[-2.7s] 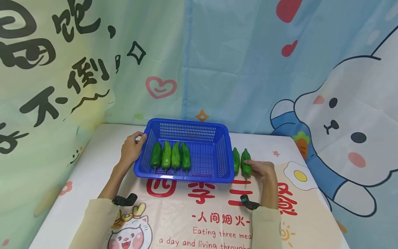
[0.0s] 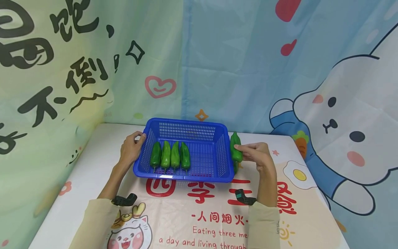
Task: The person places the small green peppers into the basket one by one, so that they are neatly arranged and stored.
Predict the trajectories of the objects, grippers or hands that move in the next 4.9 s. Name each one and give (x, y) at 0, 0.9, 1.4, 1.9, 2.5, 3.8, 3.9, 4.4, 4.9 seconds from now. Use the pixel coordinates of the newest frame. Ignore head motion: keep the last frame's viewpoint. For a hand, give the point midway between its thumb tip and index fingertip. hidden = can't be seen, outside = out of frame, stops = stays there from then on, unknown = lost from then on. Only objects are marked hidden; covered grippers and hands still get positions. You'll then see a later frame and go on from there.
small green pepper: (236, 148) (222, 144) (211, 145) (204, 148) (200, 149) (195, 156) stops
right hand: (242, 146) (228, 143) (217, 144) (210, 147) (206, 149) (202, 151) (202, 151) (203, 151) (205, 152)

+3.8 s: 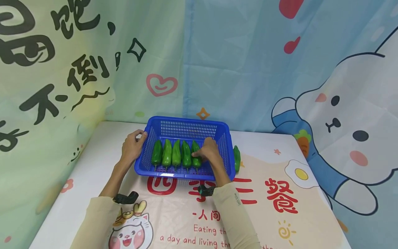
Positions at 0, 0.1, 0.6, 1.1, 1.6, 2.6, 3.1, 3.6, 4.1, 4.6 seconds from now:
right hand: (203, 150) (203, 150) (204, 150) (207, 150) (213, 147) (236, 141) (247, 147) (247, 157) (243, 159) (242, 160)

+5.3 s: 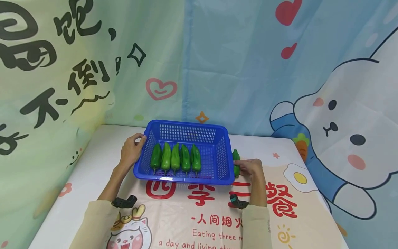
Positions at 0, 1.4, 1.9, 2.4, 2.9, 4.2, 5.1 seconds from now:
small green pepper: (236, 163) (239, 160) (240, 158) (239, 154) (236, 153) (217, 150) (208, 154)
right hand: (242, 162) (245, 158) (247, 156) (246, 152) (243, 151) (222, 148) (214, 152)

